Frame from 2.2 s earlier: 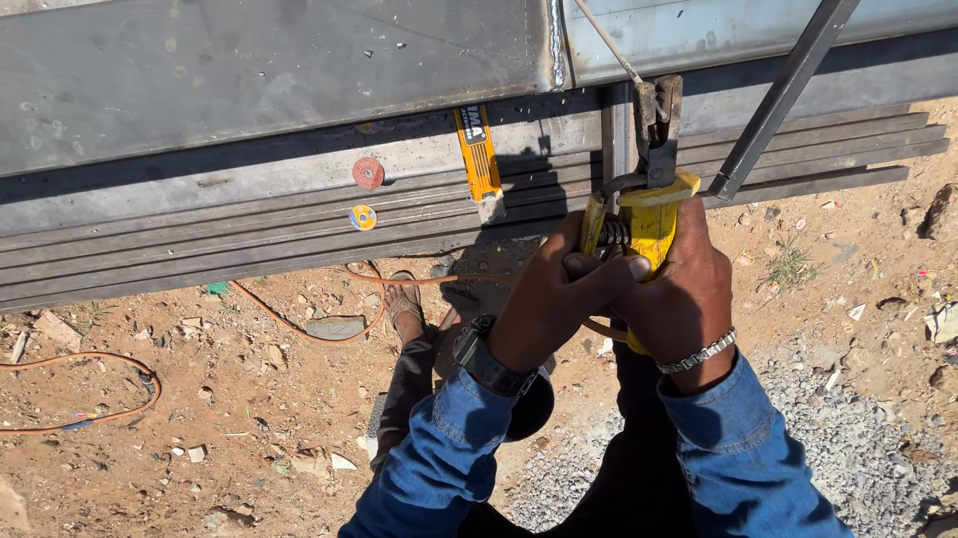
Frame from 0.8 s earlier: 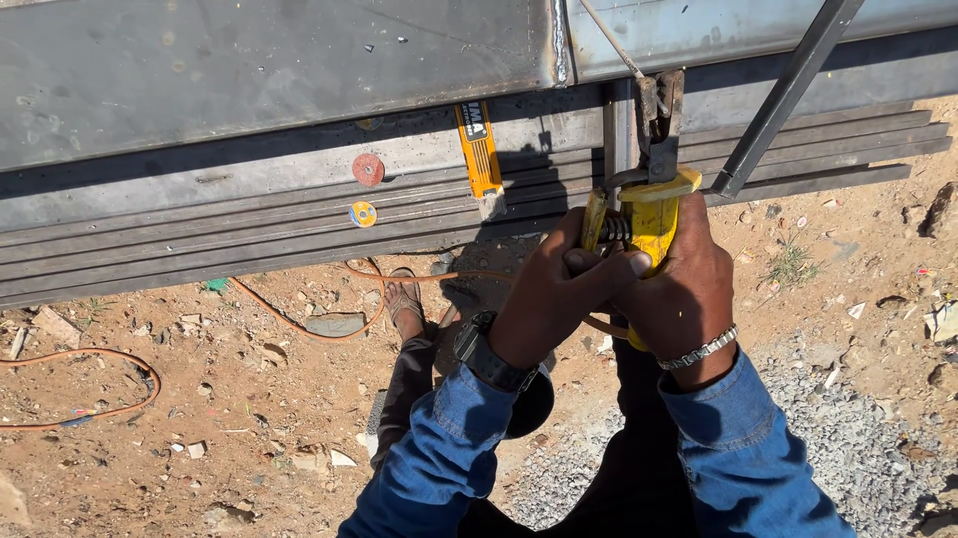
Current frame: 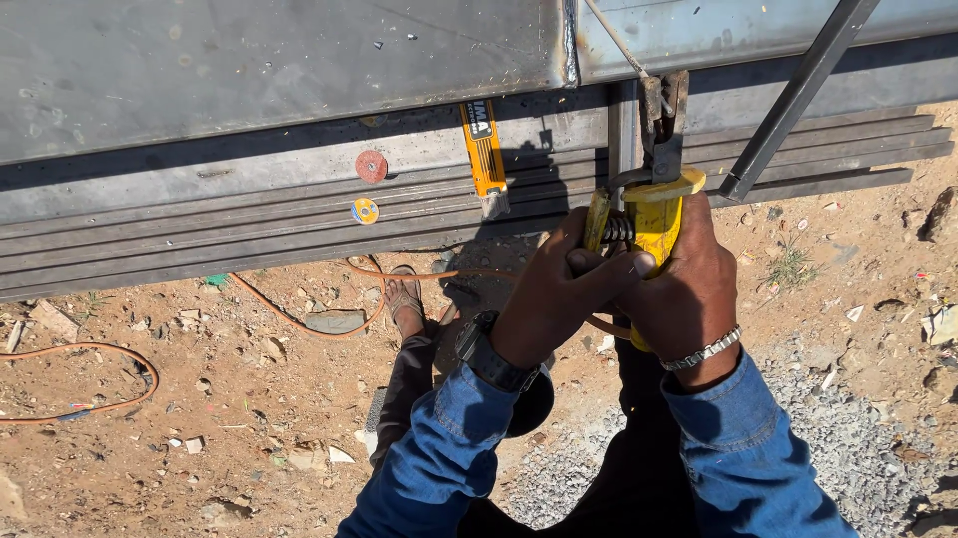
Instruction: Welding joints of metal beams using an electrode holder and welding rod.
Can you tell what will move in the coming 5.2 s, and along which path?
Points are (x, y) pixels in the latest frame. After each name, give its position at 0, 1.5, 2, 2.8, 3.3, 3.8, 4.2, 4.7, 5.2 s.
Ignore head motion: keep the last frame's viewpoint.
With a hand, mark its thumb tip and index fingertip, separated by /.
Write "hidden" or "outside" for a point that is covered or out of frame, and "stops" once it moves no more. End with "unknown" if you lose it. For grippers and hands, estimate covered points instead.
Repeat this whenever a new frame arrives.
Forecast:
right hand: (581, 257)/(652, 191) (589, 249)/(655, 192) (587, 248)/(655, 188) (599, 248)/(656, 190) stops

